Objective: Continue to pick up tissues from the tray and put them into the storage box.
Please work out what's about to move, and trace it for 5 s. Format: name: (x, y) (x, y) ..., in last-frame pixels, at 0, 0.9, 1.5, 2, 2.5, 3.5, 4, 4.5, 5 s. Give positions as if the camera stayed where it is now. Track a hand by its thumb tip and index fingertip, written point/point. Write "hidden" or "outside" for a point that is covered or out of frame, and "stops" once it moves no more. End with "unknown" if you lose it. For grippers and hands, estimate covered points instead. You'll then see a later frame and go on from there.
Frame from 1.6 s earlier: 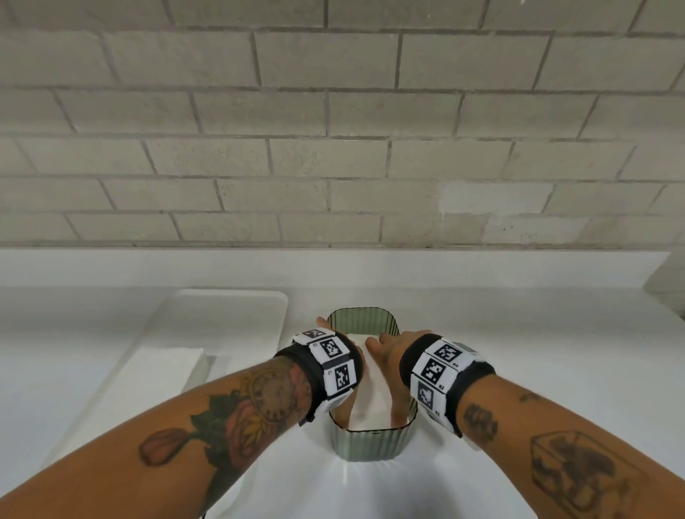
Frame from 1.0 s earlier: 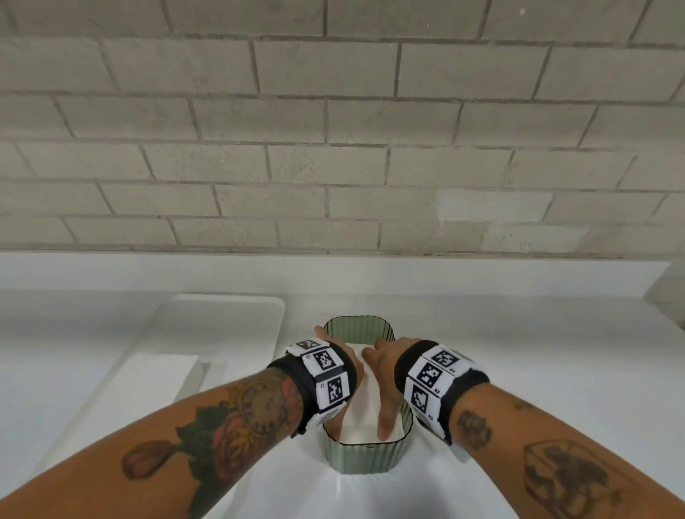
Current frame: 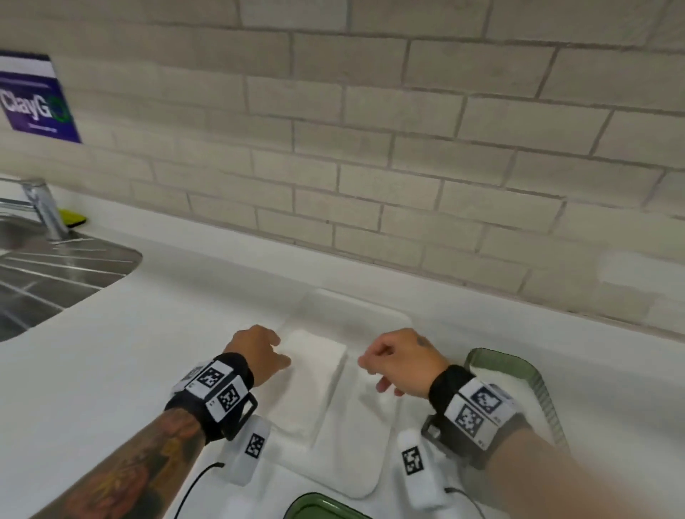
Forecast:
bunch of white folded tissues: (302, 380) (320, 364) (307, 319) (300, 325) (303, 347) (512, 408) (511, 414) (516, 421) (523, 427)
left hand: (288, 358)/(277, 343) (278, 388)/(278, 376) (284, 325)/(292, 297) (274, 339)/(283, 305) (283, 353)/(289, 332) (482, 414)/(474, 387) (493, 433)/(482, 386) (493, 450)/(486, 385) (501, 450)/(485, 392)
right hand: (357, 360)/(366, 368) (324, 388)/(336, 371) (322, 324)/(321, 293) (315, 338)/(312, 301) (321, 359)/(320, 331) (545, 417)/(537, 378) (530, 417)/(526, 378) (551, 469)/(531, 397) (558, 477)/(526, 390)

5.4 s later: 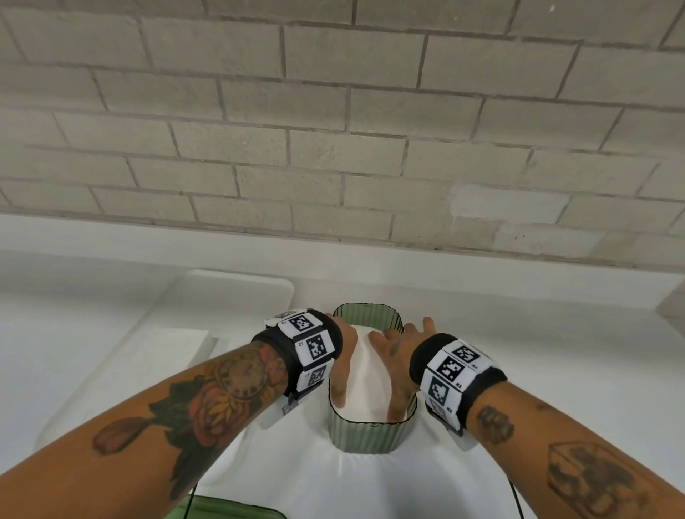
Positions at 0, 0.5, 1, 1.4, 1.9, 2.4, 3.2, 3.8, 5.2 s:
bunch of white folded tissues: (368, 375) (369, 369) (351, 370) (351, 370) (351, 370) (351, 370) (351, 370) (351, 370) hidden
bunch of white folded tissues: (150, 358) (150, 358) (150, 358) (150, 358) (150, 358) (62, 384) (55, 364) (313, 335) (360, 362)
left hand: (342, 409)/(339, 366) (351, 371)/(351, 307) (325, 353)/(326, 366) (213, 348)/(214, 351) (129, 375)/(110, 368) (121, 375)/(112, 371) (116, 364)/(117, 355) (298, 353)/(306, 307) (355, 387)/(345, 335)
right hand: (391, 418)/(372, 337) (373, 389)/(373, 314) (399, 364)/(395, 369) (355, 299)/(360, 288) (180, 371)/(182, 383) (165, 383)/(184, 367) (176, 367)/(172, 353) (362, 331)/(374, 282) (362, 388)/(375, 337)

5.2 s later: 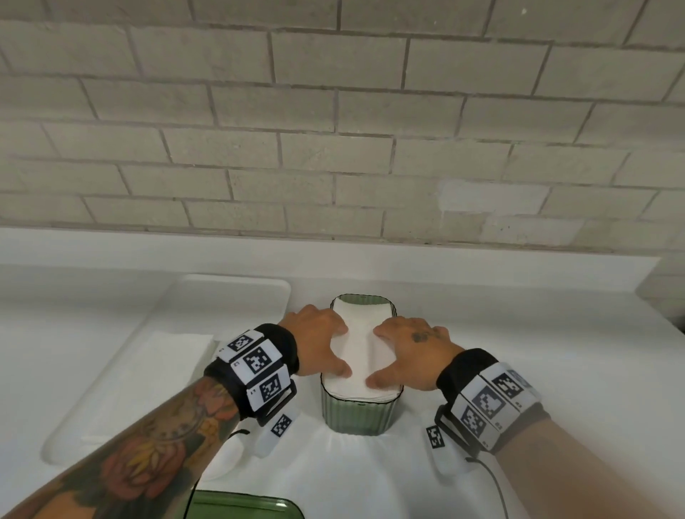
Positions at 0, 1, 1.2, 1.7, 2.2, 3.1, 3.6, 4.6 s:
bunch of white folded tissues: (362, 349) (362, 349) (364, 349) (374, 357) (372, 353) (370, 357) (372, 358) (392, 354)
left hand: (357, 377)/(344, 329) (334, 340)/(333, 301) (331, 355)/(326, 317) (339, 351)/(328, 330) (348, 349)/(313, 338) (346, 363)/(308, 356) (348, 363)/(312, 354) (388, 384)/(372, 358)
right hand: (364, 377)/(373, 329) (397, 346)/(402, 322) (399, 345)/(393, 336) (391, 324)/(376, 319) (419, 373)/(440, 376) (399, 354)/(432, 354) (412, 357)/(432, 374) (413, 329)/(417, 352)

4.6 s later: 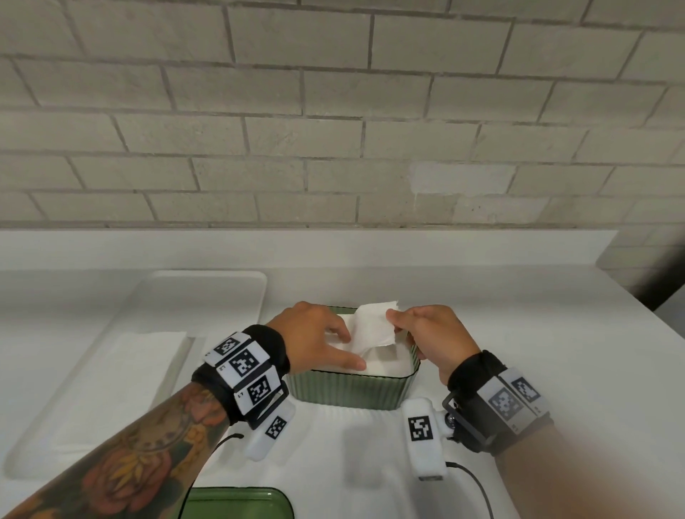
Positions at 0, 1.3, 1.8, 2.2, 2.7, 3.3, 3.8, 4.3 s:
bunch of white folded tissues: (370, 337) (353, 340) (347, 342) (351, 343) (353, 343) (364, 331) (356, 341) (353, 340)
left hand: (367, 366)/(351, 343) (317, 331)/(303, 346) (313, 325)/(320, 314) (315, 331)/(322, 323) (312, 334)/(323, 330) (317, 350)/(338, 353) (303, 333)/(322, 324) (314, 344)/(319, 335)
right hand: (390, 311)/(394, 333) (391, 341)/(388, 352) (388, 339)/(386, 332) (385, 338)/(392, 325) (391, 336)/(398, 329) (345, 370)/(333, 354) (403, 344)/(393, 329) (390, 340)/(392, 343)

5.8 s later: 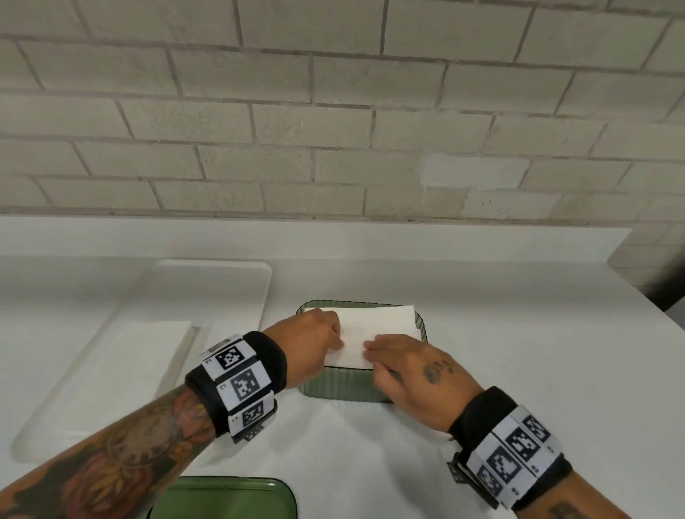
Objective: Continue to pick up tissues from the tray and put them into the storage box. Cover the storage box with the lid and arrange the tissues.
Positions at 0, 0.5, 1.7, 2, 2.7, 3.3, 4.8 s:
green lid with gold-rimmed slot: (223, 501) (223, 501) (223, 501) outside (274, 421) (362, 318) (355, 331)
left hand: (315, 342)/(344, 344) (310, 335)/(323, 324) (257, 407)/(265, 381) outside outside/(259, 344) (320, 386)/(281, 274) (323, 372)/(326, 290)
right hand: (373, 363)/(359, 355) (403, 310)/(395, 300) (302, 417)/(299, 402) outside/(214, 500) outside/(304, 306) (366, 406)/(355, 279) (378, 385)/(359, 284)

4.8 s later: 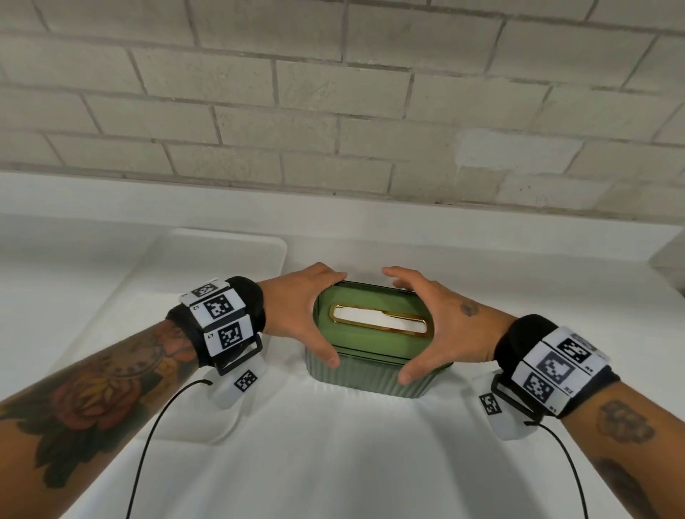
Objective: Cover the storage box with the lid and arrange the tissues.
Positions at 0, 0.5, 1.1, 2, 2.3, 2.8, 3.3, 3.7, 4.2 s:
left hand: (340, 362)/(345, 273) (342, 359)/(351, 278) (361, 314)/(368, 302) (373, 323)/(371, 317) (369, 325)/(373, 313) (357, 322)/(347, 306) (342, 317)/(346, 304) (327, 370)/(348, 256) (337, 345)/(339, 328)
right hand: (400, 382)/(384, 270) (421, 383)/(415, 287) (372, 325)/(371, 311) (380, 319)/(382, 310) (377, 330)/(374, 307) (412, 333)/(405, 321) (422, 322)/(427, 322) (425, 377)/(410, 273) (412, 325)/(391, 323)

